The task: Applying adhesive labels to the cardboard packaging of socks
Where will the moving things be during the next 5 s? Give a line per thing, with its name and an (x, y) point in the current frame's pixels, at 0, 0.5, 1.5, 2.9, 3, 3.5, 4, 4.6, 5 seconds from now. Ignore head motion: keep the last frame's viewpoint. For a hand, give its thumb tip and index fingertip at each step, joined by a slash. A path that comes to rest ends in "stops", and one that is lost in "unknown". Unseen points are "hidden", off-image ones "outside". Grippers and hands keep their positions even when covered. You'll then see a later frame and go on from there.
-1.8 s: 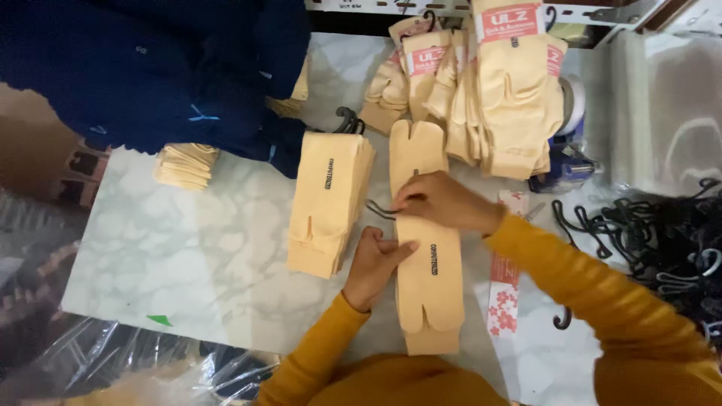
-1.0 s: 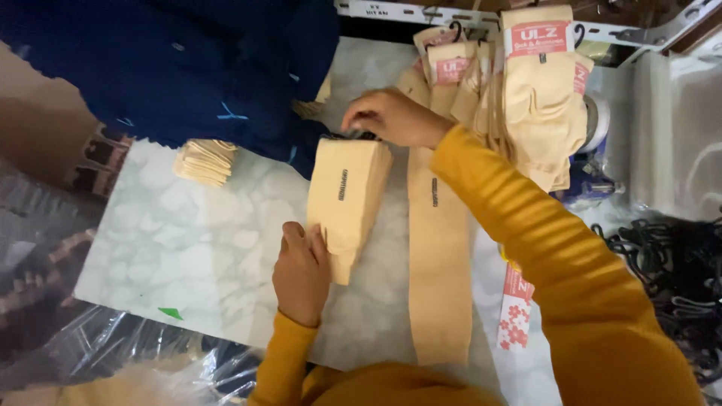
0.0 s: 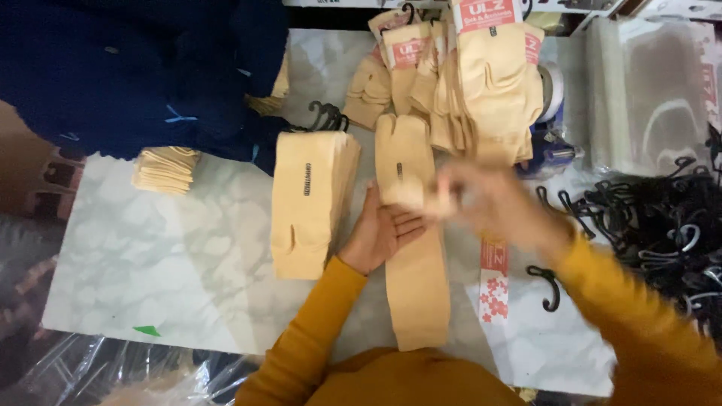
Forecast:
beige split-toe sock pair: (415, 242) (420, 274) (415, 286) (303, 210) stops
beige split-toe sock pair: (403, 149) (403, 149) (403, 149) (413, 235) (415, 237) (425, 220) (448, 216) (417, 263) (423, 275)
black plastic hook: (544, 286) (549, 287) (409, 223) (317, 118) stops
left hand: (370, 177)/(412, 202) (421, 227)/(427, 222) (398, 254)/(374, 251) (396, 209)/(398, 182) (397, 212)/(398, 184) (411, 197)/(406, 190) (433, 358)/(434, 338) (382, 189)/(420, 196) (420, 226)/(428, 219)
right hand: (435, 215)/(433, 193) (555, 296)/(567, 284) (423, 210)/(417, 219) (404, 134)/(400, 125) (402, 139)/(398, 128) (434, 204)/(427, 159) unknown

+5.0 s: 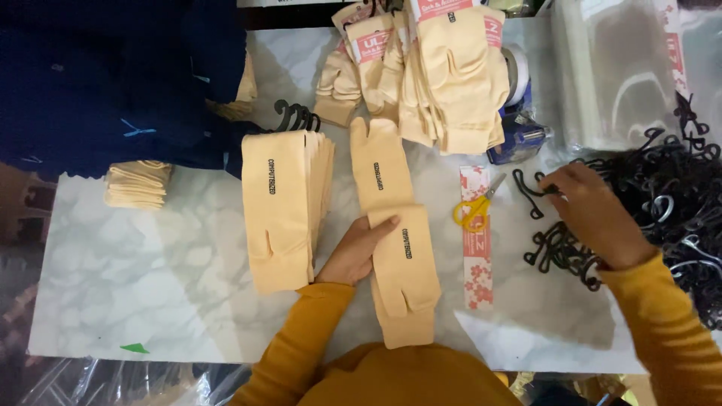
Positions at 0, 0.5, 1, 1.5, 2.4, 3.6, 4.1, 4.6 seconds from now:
beige split-toe sock pair: (404, 265) (405, 273) (405, 274) (407, 276) (299, 225) (275, 222) stops
beige split-toe sock pair: (380, 167) (380, 167) (380, 167) (380, 167) (380, 167) (390, 236) (395, 256) (408, 231)
black plastic hook: hidden hidden (625, 227) (384, 192) (278, 121) stops
black plastic hook: hidden hidden (507, 188) (464, 190) stops
left hand: (398, 217)/(407, 209) (398, 227)/(407, 220) (398, 227)/(408, 218) (394, 236)/(389, 236) (270, 265)/(280, 263) (381, 232)/(370, 193) (395, 233)/(382, 223) (415, 358)/(408, 344)
right hand: (544, 197)/(538, 189) (594, 195)/(581, 184) (593, 214)/(614, 198) (401, 209)/(402, 199) (285, 104)/(284, 119) (394, 141)/(388, 144) (386, 225)/(420, 214) (374, 95)/(381, 90)

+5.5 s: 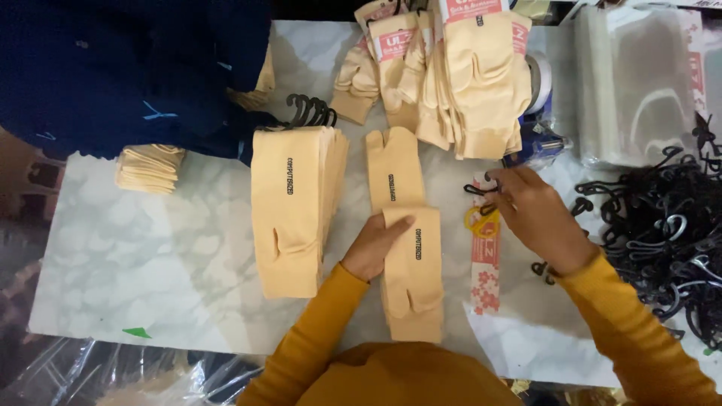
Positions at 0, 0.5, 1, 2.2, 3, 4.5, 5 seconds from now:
beige split-toe sock pair: (412, 268) (411, 272) (411, 274) (412, 282) (281, 220) stops
beige split-toe sock pair: (394, 169) (394, 169) (394, 169) (394, 169) (394, 169) (410, 228) (411, 276)
black plastic hook: (483, 189) (495, 189) (497, 198) (412, 218) (285, 115) stops
black plastic hook: (485, 206) (485, 206) (487, 211) (453, 226) stops
left hand: (417, 210)/(419, 212) (410, 221)/(419, 212) (411, 222)/(420, 211) (400, 261)/(374, 236) (263, 252)/(240, 250) (401, 367)/(368, 357) (401, 205)/(414, 215)
right hand: (486, 196)/(484, 177) (522, 186)/(515, 178) (512, 198)/(509, 191) (420, 202)/(407, 210) (376, 121)/(380, 124) (386, 122)/(396, 107) (437, 317)/(419, 314)

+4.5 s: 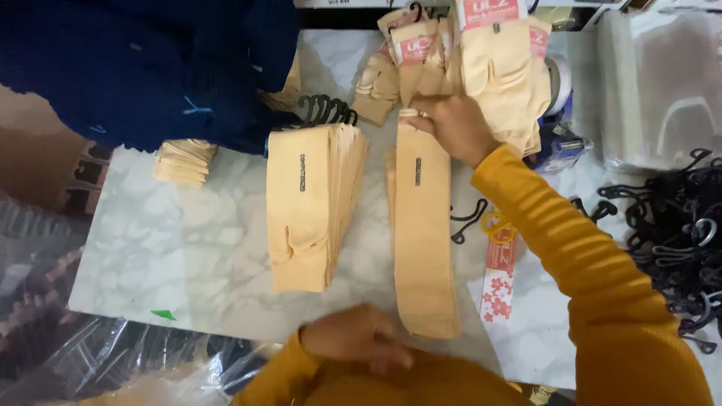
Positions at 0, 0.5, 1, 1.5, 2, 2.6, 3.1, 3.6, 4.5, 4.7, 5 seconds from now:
beige split-toe sock pair: (423, 223) (423, 270) (422, 272) (424, 273) (424, 276) (300, 211) (303, 205) stops
beige split-toe sock pair: hidden (411, 164) (411, 164) (411, 164) (411, 164) (411, 164) (411, 164) (424, 241) (495, 210) (477, 180) (441, 203)
black plastic hook: (467, 221) (467, 221) (473, 217) (383, 183) (418, 209) (294, 121) (319, 106) stops
left hand: (410, 355)/(378, 346) (415, 201)/(428, 213) (432, 212)/(434, 222) (408, 237)/(388, 236) (411, 239)/(386, 232) (264, 249)/(275, 258) (269, 228)/(271, 239) (379, 263)/(376, 248) (456, 307)/(456, 287) (442, 317)/(445, 306) (418, 289)/(412, 296)
right hand: (402, 121)/(411, 107) (447, 311)/(429, 306) (472, 209)/(462, 198) (396, 181)/(394, 172) (432, 199)/(426, 206) (301, 99)/(288, 116) (296, 186)/(278, 145) (427, 155)/(419, 156) (491, 154)/(525, 99) (487, 20)/(489, 21) (440, 95)/(456, 95)

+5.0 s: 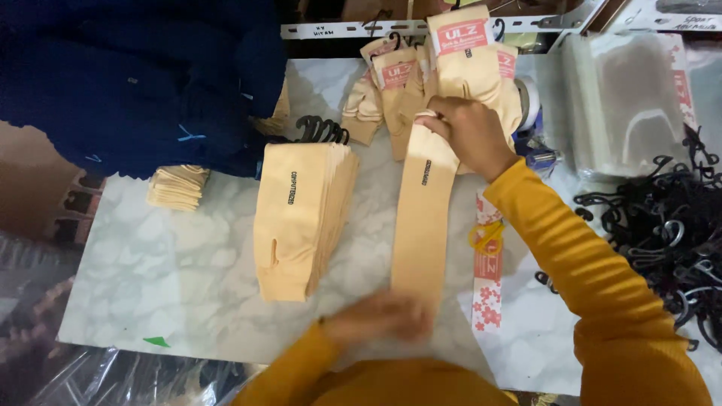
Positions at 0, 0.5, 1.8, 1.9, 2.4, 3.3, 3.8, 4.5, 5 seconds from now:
beige split-toe sock pair: (423, 220) (420, 271) (429, 292) (427, 291) (429, 287) (283, 216) (402, 255) (439, 255) (439, 255)
stack of folded beige socks with hooks: (305, 220) (305, 220) (305, 220) (305, 220) (305, 220) (298, 218) (404, 248) (441, 245) (441, 245)
black plastic hook: hidden hidden (417, 202) (407, 214) (431, 224) (305, 131) (392, 170) (415, 181) (415, 181)
yellow-handled scissors: (487, 235) (487, 235) (487, 235) (487, 235) (487, 235) (487, 235) (487, 235) (511, 245) (578, 225)
left hand: (410, 306)/(405, 314) (430, 223)/(431, 228) (425, 252)/(406, 247) (421, 251)/(399, 248) (418, 295)/(415, 287) (242, 212)/(266, 204) (340, 299)/(350, 271) (414, 223)/(401, 165) (505, 275)/(493, 191)
right hand: (418, 121)/(433, 120) (471, 305)/(450, 291) (429, 217)/(428, 211) (425, 219)/(419, 216) (461, 210)/(440, 220) (253, 220)/(264, 169) (363, 260)/(367, 209) (515, 249)/(506, 230) (488, 269)/(505, 247)

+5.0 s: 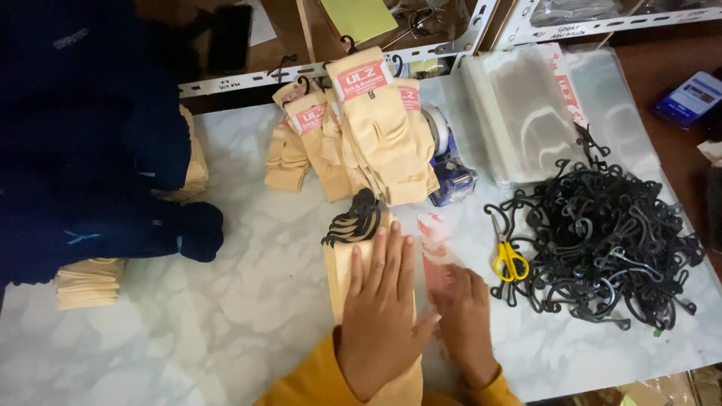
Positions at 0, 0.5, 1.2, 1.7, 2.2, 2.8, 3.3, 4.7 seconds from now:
beige split-toe sock pair: (367, 316) (367, 316) (367, 316) (377, 320) (390, 343) (393, 356) (391, 356) (381, 113)
black plastic hook: (342, 232) (342, 232) (342, 232) (345, 233) (390, 367) (394, 401) (396, 399) hidden
pink floral ULZ label strip: (438, 271) (471, 276) (369, 266) (380, 280) (383, 317) (399, 346) (396, 345) (375, 56)
left hand: (441, 314)/(410, 238) (443, 337)/(411, 241) (293, 283)/(291, 276) (348, 289)/(331, 278) (337, 337)/(352, 326) (396, 374)/(378, 351) (395, 358)/(378, 350) (287, 302)/(292, 275)
right hand: (435, 294)/(446, 269) (469, 275)/(479, 263) (436, 274)/(420, 249) (406, 290)/(414, 267) (439, 326)/(418, 325) (462, 171)/(456, 175) (473, 221)/(466, 227) (451, 284)/(459, 261)

